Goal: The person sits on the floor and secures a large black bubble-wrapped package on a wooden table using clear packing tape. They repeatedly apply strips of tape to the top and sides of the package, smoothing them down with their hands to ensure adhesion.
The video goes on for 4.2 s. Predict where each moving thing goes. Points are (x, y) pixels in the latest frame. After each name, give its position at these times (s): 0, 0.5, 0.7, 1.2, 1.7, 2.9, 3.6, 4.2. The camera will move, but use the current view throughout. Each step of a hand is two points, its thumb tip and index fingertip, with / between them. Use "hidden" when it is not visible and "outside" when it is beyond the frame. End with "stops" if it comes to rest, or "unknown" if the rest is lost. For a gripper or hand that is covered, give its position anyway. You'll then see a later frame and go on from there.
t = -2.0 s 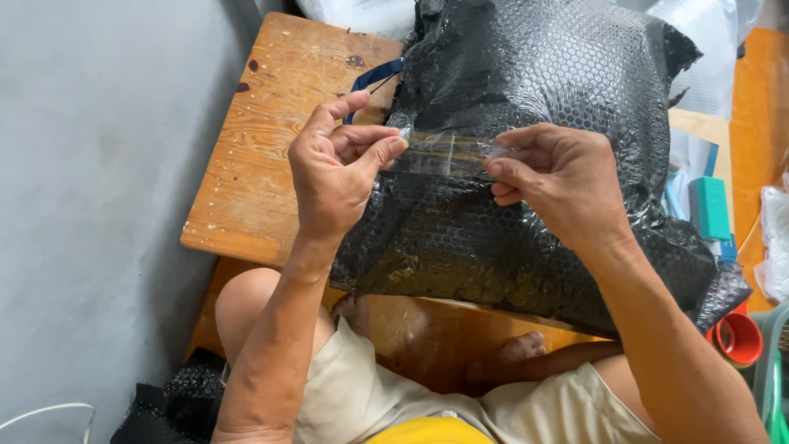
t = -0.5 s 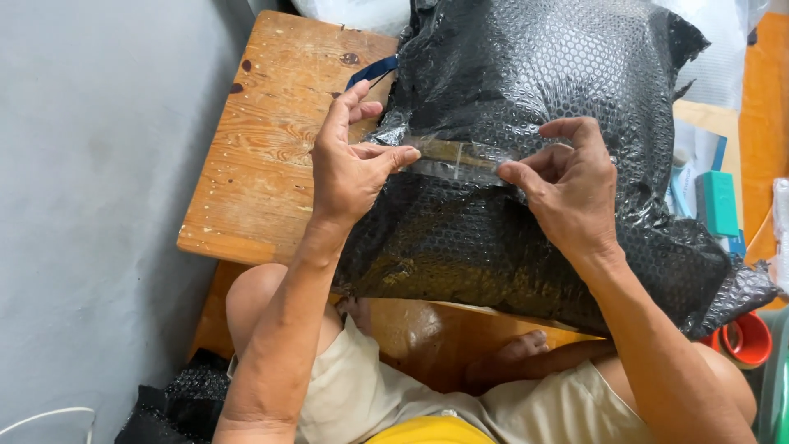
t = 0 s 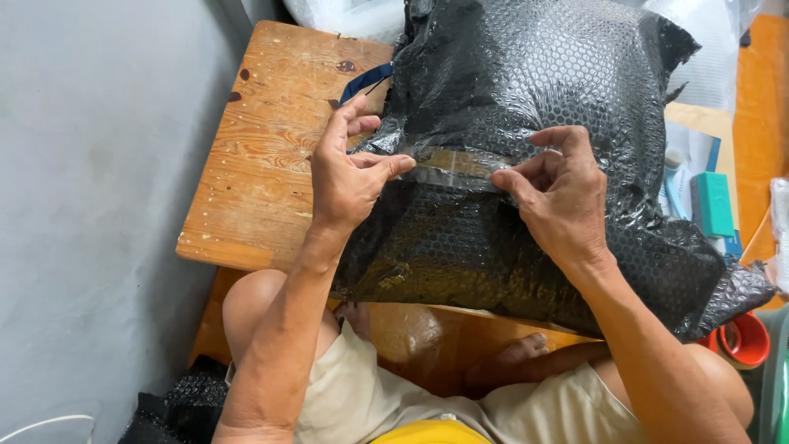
strip of clear tape: (451, 166) (448, 168) (446, 166) (446, 170) (442, 170) (442, 169) (440, 163) (430, 172)
left hand: (409, 162)/(367, 100) (415, 166)/(369, 105) (418, 173)/(373, 111) (414, 164)/(391, 100) (400, 161)/(386, 109) (411, 174)/(408, 170) (409, 166)/(402, 171) (376, 137)/(373, 132)
right hand: (498, 175)/(535, 140) (490, 175)/(521, 152) (481, 179)/(515, 144) (483, 185)/(503, 138) (471, 192)/(483, 170) (476, 180)/(495, 147) (455, 200)/(462, 172) (450, 211)/(474, 152)

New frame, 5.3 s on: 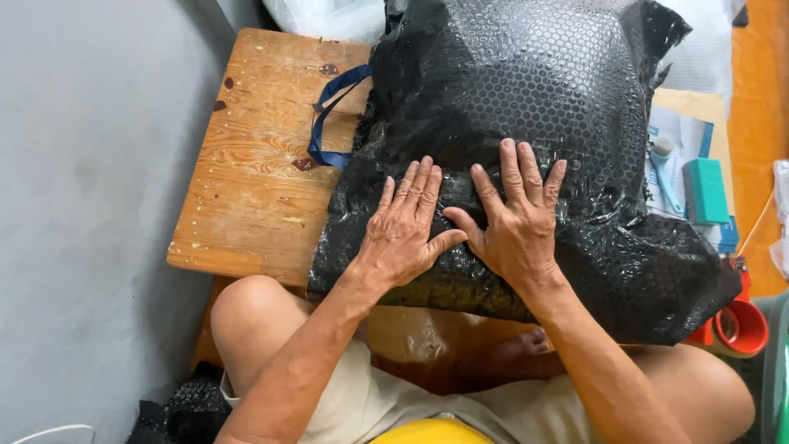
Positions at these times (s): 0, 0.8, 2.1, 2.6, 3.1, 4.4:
black bubble-wrapped package: (505, 154) (522, 151) (537, 154) (552, 163) (534, 161) (569, 171)
left hand: (464, 237)/(434, 168) (467, 232)/(428, 160) (446, 227)/(411, 157) (430, 223)/(404, 152) (589, 262)/(595, 194) (633, 247)/(630, 248)
right hand: (446, 208)/(473, 165) (557, 216)/(601, 154) (608, 222)/(616, 184) (596, 231)/(617, 193) (632, 263)/(641, 236) (643, 250)/(650, 240)

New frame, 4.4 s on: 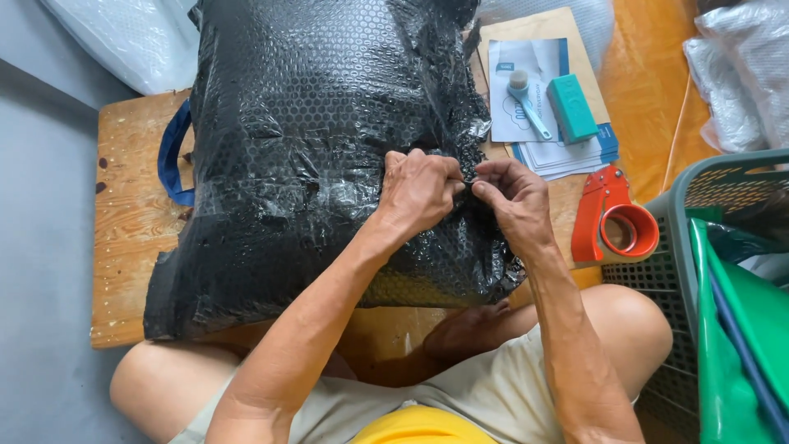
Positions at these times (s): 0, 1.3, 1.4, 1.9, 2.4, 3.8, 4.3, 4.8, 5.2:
left hand: (460, 186)/(461, 187) (447, 188)/(443, 180) (446, 186)/(442, 182) (449, 184)/(443, 177) (447, 186)/(442, 183) (448, 190)/(455, 191) (472, 235)/(459, 192) (469, 243)/(455, 205) (466, 251)/(457, 202)
right hand: (473, 185)/(477, 171) (461, 188)/(466, 173) (463, 185)/(466, 173) (473, 173)/(481, 163) (488, 165)/(493, 169) (454, 183)/(469, 176) (471, 171)/(473, 176) (452, 188)/(463, 175) (458, 186)/(470, 175)

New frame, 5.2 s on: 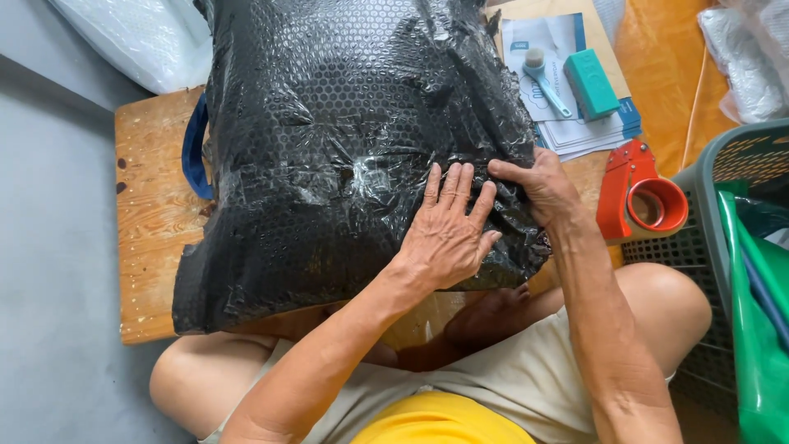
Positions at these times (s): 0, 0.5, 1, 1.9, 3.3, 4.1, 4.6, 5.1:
strip of clear tape: hidden hidden hidden hidden hidden (500, 297) (477, 307) (471, 316)
red tape dispenser: (639, 195) (639, 195) (639, 195) (639, 195) (553, 283) (523, 359) (499, 364) (493, 372)
left hand: (499, 230)/(487, 182) (491, 236)/(489, 183) (524, 238)/(505, 193) (532, 220)/(511, 174) (483, 194)/(542, 208) (494, 264)/(513, 262) (475, 301)/(476, 268) (469, 299)/(467, 263)
right hand: (487, 166)/(497, 155) (507, 162)/(515, 157) (584, 193)/(629, 173) (548, 219)/(554, 193) (560, 307)/(573, 267) (527, 387)/(542, 346) (506, 391)/(517, 351) (481, 395)/(491, 376)

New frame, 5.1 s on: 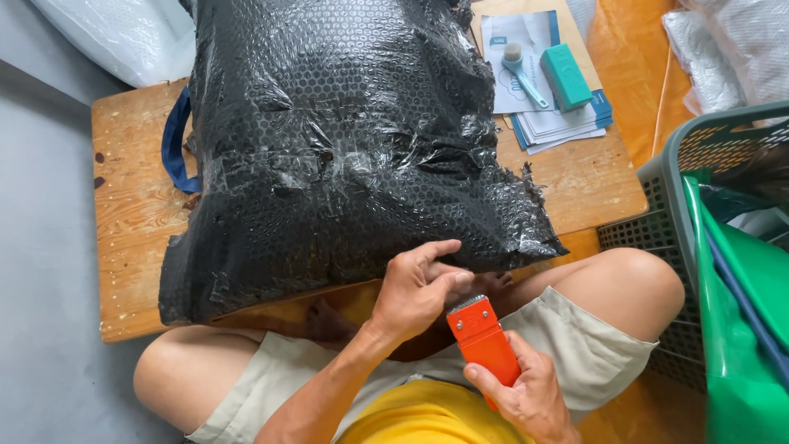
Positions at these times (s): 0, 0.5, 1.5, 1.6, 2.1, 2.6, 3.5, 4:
strip of clear tape: (461, 294) hidden hidden (576, 241) (494, 171) (480, 113) (479, 129) (474, 129)
red tape dispenser: (483, 344) (481, 340) (622, 188) (625, 173) stops
left hand: (459, 276)/(456, 243) (469, 288)/(471, 239) (610, 321)/(632, 295) (561, 264)/(558, 206) (461, 159)/(459, 130) (468, 88)/(452, 43) (467, 126)/(450, 90) (460, 131)/(443, 92)
right hand: (471, 373)/(480, 354) (467, 364)/(478, 356) (594, 206)/(631, 208) (599, 189)/(632, 195) (547, 165)/(523, 144) (510, 110)/(507, 110) (499, 135)/(502, 130) (492, 135)/(506, 118)

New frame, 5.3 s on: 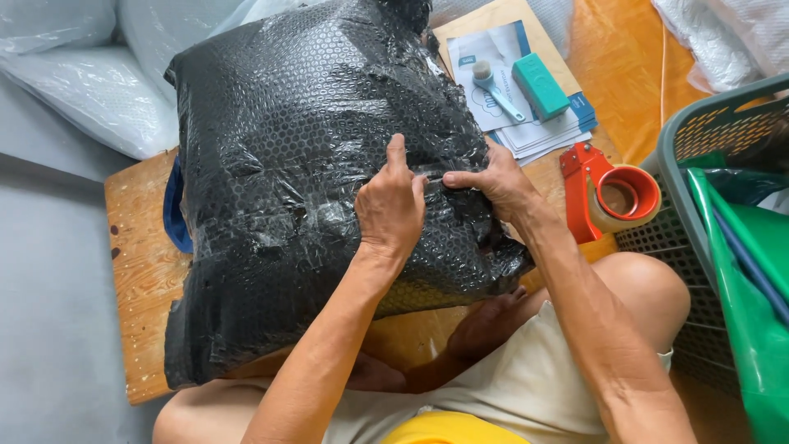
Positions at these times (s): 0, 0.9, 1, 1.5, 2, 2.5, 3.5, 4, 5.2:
left hand: (419, 179)/(398, 137) (421, 186)/(376, 125) (426, 180)/(376, 124) (403, 154)/(385, 122) (498, 247)/(455, 172) (460, 208)/(398, 161) (475, 232)/(436, 164) (479, 236)/(439, 175) (246, 234)/(184, 204)
right hand: (441, 182)/(456, 152) (463, 148)/(465, 147) (459, 145)/(463, 140) (457, 152)/(463, 147) (471, 166)/(456, 149) (471, 164)/(461, 155) (457, 183)/(455, 161) (461, 154)/(463, 160) (453, 169)/(476, 149)

